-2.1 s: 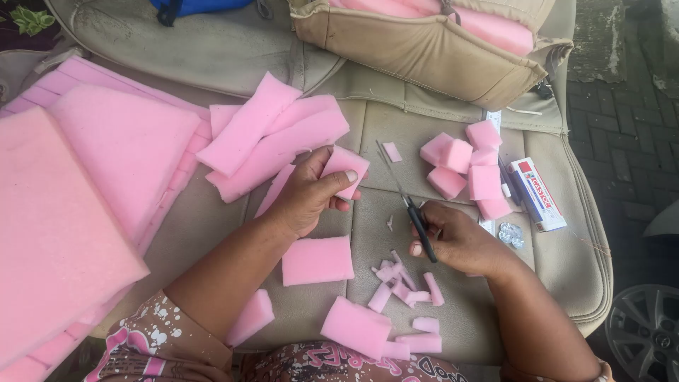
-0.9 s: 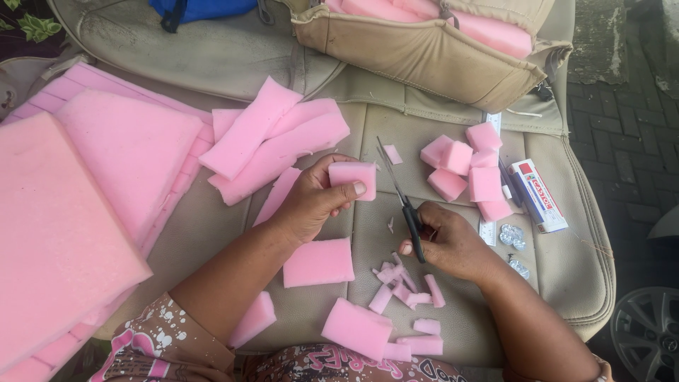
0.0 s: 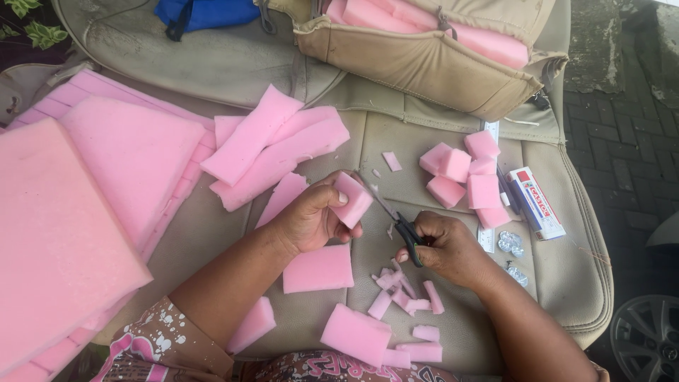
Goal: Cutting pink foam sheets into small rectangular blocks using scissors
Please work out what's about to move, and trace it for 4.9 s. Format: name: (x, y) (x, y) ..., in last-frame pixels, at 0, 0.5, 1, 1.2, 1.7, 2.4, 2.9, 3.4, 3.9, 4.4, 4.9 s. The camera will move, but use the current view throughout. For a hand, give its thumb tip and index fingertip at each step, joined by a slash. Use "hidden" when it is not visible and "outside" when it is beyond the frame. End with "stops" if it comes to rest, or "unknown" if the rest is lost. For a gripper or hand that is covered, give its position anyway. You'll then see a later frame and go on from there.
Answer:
black-handled scissors: (398, 221) (401, 219) (423, 210) (433, 194) (526, 147) (402, 222) (400, 224) (397, 227) stops
small pink foam block: (351, 199) (346, 186) (398, 236) (426, 222) (488, 169) stops
rectangular pink foam piece: (318, 268) (318, 268) (318, 268) (318, 268) (365, 246) (337, 163) (352, 170) (355, 174) (353, 172) (356, 173) (364, 181)
left hand: (348, 204)/(362, 187) (353, 187)/(354, 176) (392, 252)/(402, 202) (391, 261)/(399, 203) (362, 259)/(361, 235) (327, 167)/(319, 133) (342, 172)/(332, 149) (346, 173)/(338, 154) (348, 184)/(339, 149) (350, 191)/(341, 151) (353, 200)/(341, 173)
right hand: (397, 254)/(416, 250) (399, 258)/(415, 247) (403, 244)/(409, 205) (427, 219)/(437, 199) (485, 171)/(509, 165) (407, 266)/(421, 253) (404, 267)/(418, 256) (400, 273)/(406, 259) (395, 268)/(412, 266) (392, 264)/(407, 265) (393, 272)/(405, 264)

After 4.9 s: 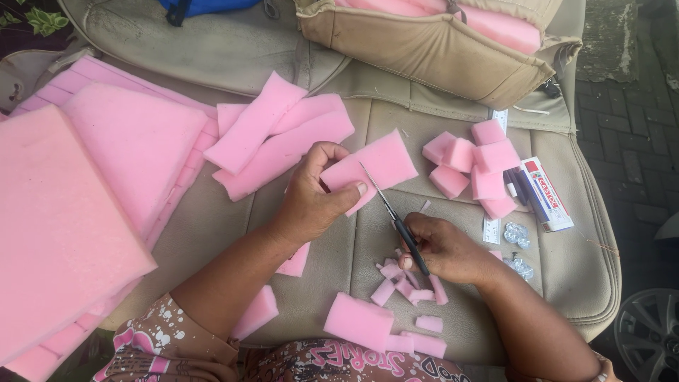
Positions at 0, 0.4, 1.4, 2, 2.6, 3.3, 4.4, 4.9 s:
black-handled scissors: (396, 219) (387, 216) (389, 210) (400, 207) (394, 208) (408, 196) (531, 120) (413, 207)
rectangular pink foam piece: (368, 171) (357, 171) (357, 200) (342, 181) (351, 198) (356, 201) (452, 109) (452, 109)
small pink foam block: hidden hidden (391, 158) (391, 158) hidden hidden (369, 186) (361, 169)
left hand: (357, 189)/(344, 162) (354, 189)/(343, 163) (358, 207)/(362, 180) (351, 172)/(354, 157) (357, 180)/(367, 176) (353, 197)/(366, 180) (371, 215)/(371, 153) (363, 195)/(328, 129)
right hand: (397, 262)/(408, 255) (388, 255)/(404, 257) (391, 248)/(398, 251) (396, 248)/(419, 235) (391, 243)/(419, 227) (399, 235)/(415, 236) (497, 139)/(517, 141) (398, 243)/(419, 232)

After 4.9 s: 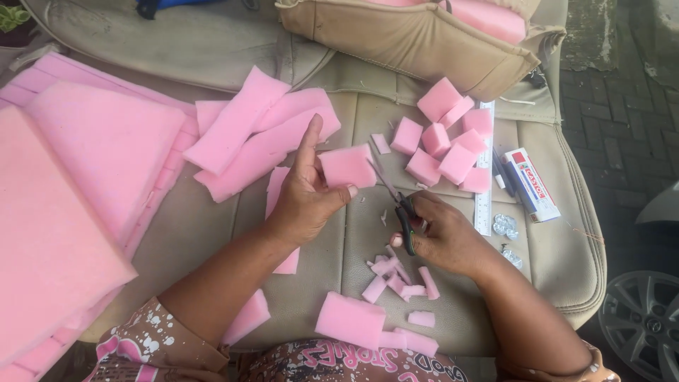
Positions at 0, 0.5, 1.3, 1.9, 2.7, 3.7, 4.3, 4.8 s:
black-handled scissors: (402, 204) (393, 211) (392, 201) (505, 140) (401, 216) (412, 201) (394, 208) (402, 207)
small pink foam block: (348, 168) (329, 159) (344, 181) (454, 149) (458, 141) stops
long pink foam strip: (265, 151) (265, 151) (265, 151) (245, 168) (313, 159) (333, 268) stops
pink foam strip with a dark mark: (279, 207) (279, 207) (279, 207) (279, 207) (279, 207) (319, 223) (341, 161) (332, 152)
left hand: (351, 194)/(313, 127) (333, 167)/(326, 144) (343, 192)/(346, 167) (318, 163)/(314, 122) (298, 148)/(310, 127) (296, 206)/(326, 189) (337, 180)/(334, 147) (318, 155)/(316, 140)
right hand: (388, 241)/(408, 229) (391, 250)/(410, 243) (388, 230)/(410, 235) (461, 161)/(476, 146) (394, 260)/(404, 242) (406, 236)/(411, 228) (396, 253)/(413, 235) (409, 248)/(425, 235)

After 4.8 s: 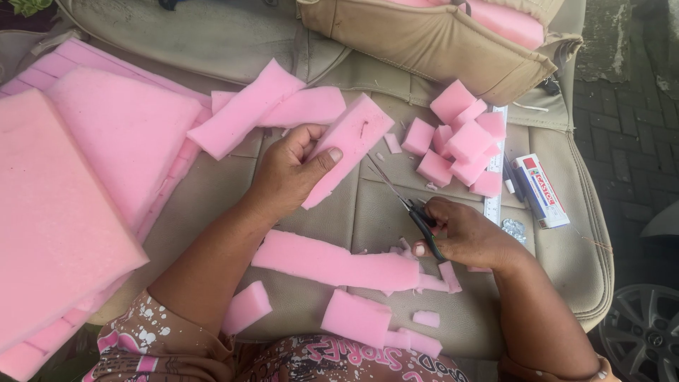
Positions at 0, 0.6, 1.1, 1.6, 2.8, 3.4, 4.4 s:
black-handled scissors: (411, 208) (409, 209) (401, 209) (389, 217) (475, 179) (490, 168) (351, 213)
long pink foam strip: (335, 264) (335, 264) (335, 264) (335, 264) (335, 264) (335, 264) (360, 266)
pink foam strip with a dark mark: (347, 150) (361, 173) (346, 178) (340, 202) stops
small pink foam block: hidden hidden hidden (377, 173) (420, 104) stops
left hand: (331, 153)/(330, 138) (350, 176)/(350, 162) (345, 171)/(347, 166) (347, 198)/(347, 193) (408, 112)/(410, 109) (417, 117)/(408, 123) (358, 225)/(375, 206)
right hand: (417, 250)/(433, 237) (412, 253)/(427, 238) (402, 248)/(421, 247) (393, 258)/(414, 247) (452, 220)/(458, 218) (462, 204)/(467, 206) (444, 211)/(431, 198)

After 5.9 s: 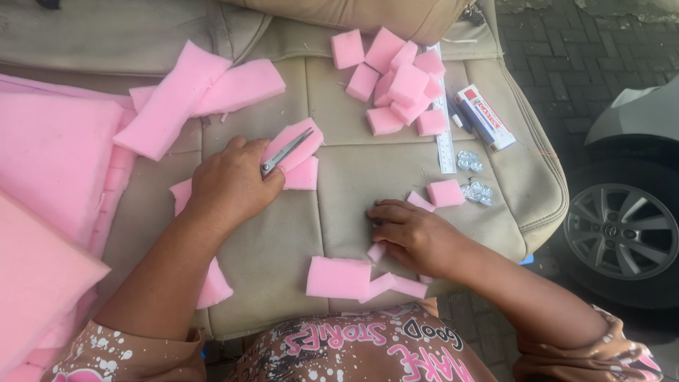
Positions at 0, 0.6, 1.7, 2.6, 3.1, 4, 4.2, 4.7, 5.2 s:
black-handled scissors: (269, 166) (268, 165) (369, 291) (326, 217) (306, 205) (300, 191) (295, 187) (345, 202) (318, 174)
long pink foam strip: (278, 152) (282, 147) (245, 169) stops
thick pink foam rectangle: (338, 278) (338, 278) (368, 266) (338, 238) (336, 219) (338, 204) (335, 195) (367, 236) (349, 185)
bunch of pink foam scraps: (395, 242) (386, 272) (393, 269) hidden hidden hidden hidden hidden hidden
small pink foam cube: (446, 193) (446, 193) (446, 193) (446, 193) (446, 193) (389, 61) (402, 63) hidden hidden
left hand: (277, 172)/(262, 147) (277, 171)/(267, 149) (371, 304)/(370, 271) (329, 231)/(352, 225) (336, 220)/(348, 191) (332, 199)/(337, 178) (329, 192)/(332, 165) (359, 230)/(365, 220) (338, 185)/(339, 154)
right hand: (378, 242)/(374, 237) (376, 276)/(381, 253) (381, 277)/(387, 250) (429, 329)/(426, 316) (464, 312)/(466, 305) (398, 64)/(403, 59) (415, 62)/(414, 54) (359, 191)/(341, 190) (365, 178)/(357, 180)

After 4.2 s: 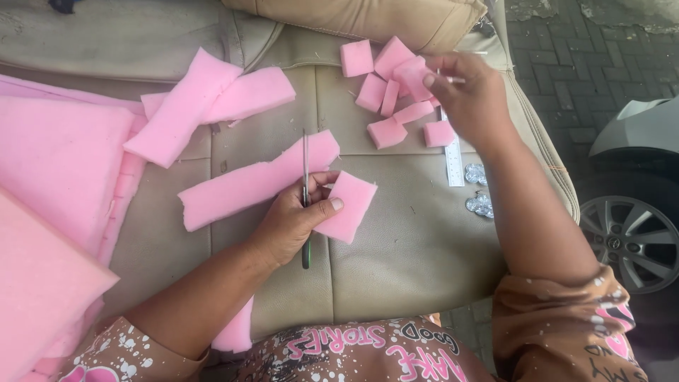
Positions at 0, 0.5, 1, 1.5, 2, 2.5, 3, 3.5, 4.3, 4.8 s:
black-handled scissors: (306, 196) (355, 213) (330, 185) (322, 180) (332, 195) (376, 174) (377, 161) (378, 156) stops
thick pink foam rectangle: (346, 207) (378, 250) (361, 198) (378, 210) (370, 218) stops
wide pink foam strip: (182, 107) (182, 107) (182, 107) (182, 107) (182, 107) (182, 107) (204, 106) (244, 104) hidden hidden
thick pink foam strip: (242, 95) (242, 95) (242, 95) (242, 95) (242, 95) (242, 95) (271, 113) (298, 131) (164, 116) (162, 111)
left hand: (340, 203)/(342, 176) (368, 242)/(375, 232) (350, 198)/(351, 166) (341, 178)/(344, 159) (331, 188)/(353, 195) (368, 198)/(358, 138) (228, 115)/(227, 71) (289, 158)/(300, 106) (167, 160)/(104, 83) (166, 159)/(169, 97)
right hand: (429, 76)/(427, 68) (371, 205)/(352, 202) (375, 189)/(367, 190) (381, 209)/(361, 173) (346, 237)/(353, 218) (365, 208)/(366, 196) (370, 191)/(376, 184) (372, 188)/(376, 181) stops

